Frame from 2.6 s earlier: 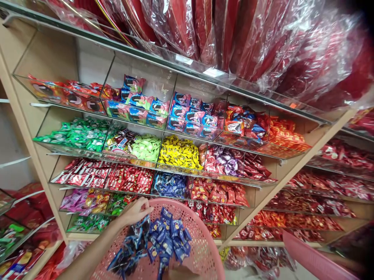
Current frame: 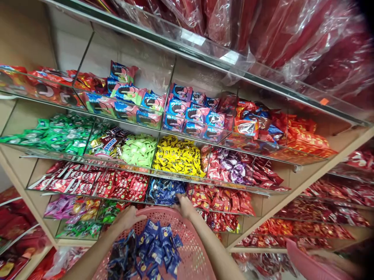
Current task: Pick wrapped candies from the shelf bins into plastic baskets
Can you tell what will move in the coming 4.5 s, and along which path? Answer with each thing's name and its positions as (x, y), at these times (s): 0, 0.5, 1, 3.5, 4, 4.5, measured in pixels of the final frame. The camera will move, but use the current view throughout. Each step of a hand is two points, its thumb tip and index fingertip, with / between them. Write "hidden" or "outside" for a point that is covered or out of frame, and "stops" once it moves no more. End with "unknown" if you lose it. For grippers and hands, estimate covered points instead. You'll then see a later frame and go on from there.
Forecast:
pink perforated plastic basket: (153, 252) hidden hidden (148, 242) (147, 252) (147, 262)
right hand: (176, 206)/(177, 195) (178, 196)/(177, 194) unknown

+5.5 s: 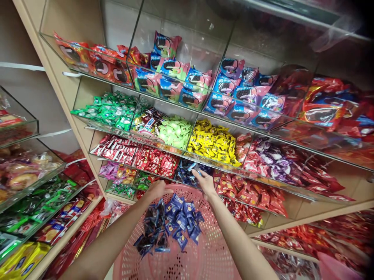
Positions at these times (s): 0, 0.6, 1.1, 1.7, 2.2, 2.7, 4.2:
pink perforated plastic basket: (174, 241) (182, 255) (179, 247) (177, 238) (181, 237) (182, 223) (188, 227)
small bunch of black-and-blue wrapped candies: (197, 170) (151, 236) hidden hidden hidden hidden hidden
black-and-blue wrapped candy: hidden hidden hidden (186, 176) (171, 227) hidden hidden
right hand: (193, 171)/(193, 170) (149, 243)/(150, 226) (153, 239)/(160, 215) (185, 174)/(183, 175) (173, 221)/(172, 226) (185, 190)/(183, 193) (170, 230)/(168, 221)

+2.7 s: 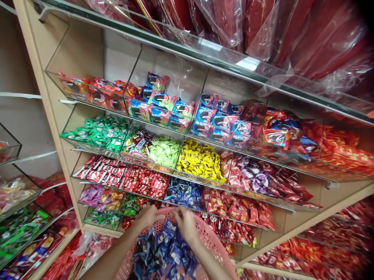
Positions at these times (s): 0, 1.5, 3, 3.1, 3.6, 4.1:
pink perforated plastic basket: (174, 253) (181, 257) (178, 222) (177, 221) (180, 278) (185, 258)
right hand: (177, 212)/(174, 216) (160, 262)/(159, 251) (180, 182)/(181, 176) (180, 182)/(181, 176) (174, 244)/(173, 229) outside/(139, 252)

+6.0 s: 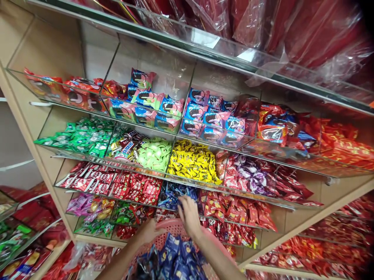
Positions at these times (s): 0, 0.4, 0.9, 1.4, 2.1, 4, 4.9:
pink perforated plastic basket: (178, 257) (173, 257) outside outside (173, 268) outside outside
dark blue wrapped candy: hidden hidden (173, 234) (153, 253) hidden hidden hidden
left hand: (166, 230)/(156, 235) (164, 230)/(154, 236) (166, 231)/(154, 237) (165, 234)/(155, 238) (162, 230)/(152, 236) (173, 233)/(161, 237) (171, 233)/(161, 235)
right hand: (180, 209)/(177, 201) (179, 190)/(177, 192) (178, 229)/(175, 233) (156, 252)/(151, 250) (164, 192)/(162, 193) outside outside

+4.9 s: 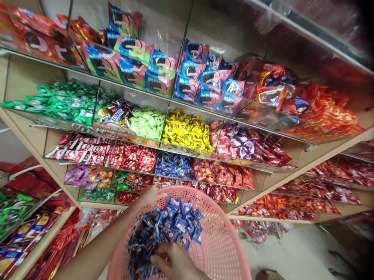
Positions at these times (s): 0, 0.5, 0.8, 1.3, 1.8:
pink perforated plastic basket: (178, 241) (179, 231) (179, 226) (173, 221) (168, 215)

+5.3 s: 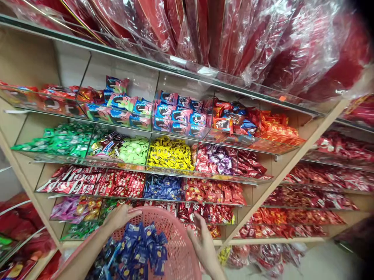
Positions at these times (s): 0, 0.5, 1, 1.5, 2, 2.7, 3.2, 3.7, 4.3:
pink perforated plastic basket: (140, 250) (136, 235) (138, 237) (141, 237) (151, 228) (136, 239) (135, 236) (135, 240) (135, 278)
left hand: (140, 211)/(128, 219) (134, 213)/(124, 221) (135, 215)/(125, 223) (139, 214)/(131, 221) (142, 214)/(133, 220) (136, 214)/(127, 222) (134, 215)/(127, 221) (134, 216)/(126, 224) (138, 218)/(127, 225)
right hand: (189, 231)/(192, 216) (147, 195)/(146, 189) (156, 195)/(154, 194) (175, 182)/(171, 181) (152, 192)/(155, 188) (162, 192)/(161, 189) unknown

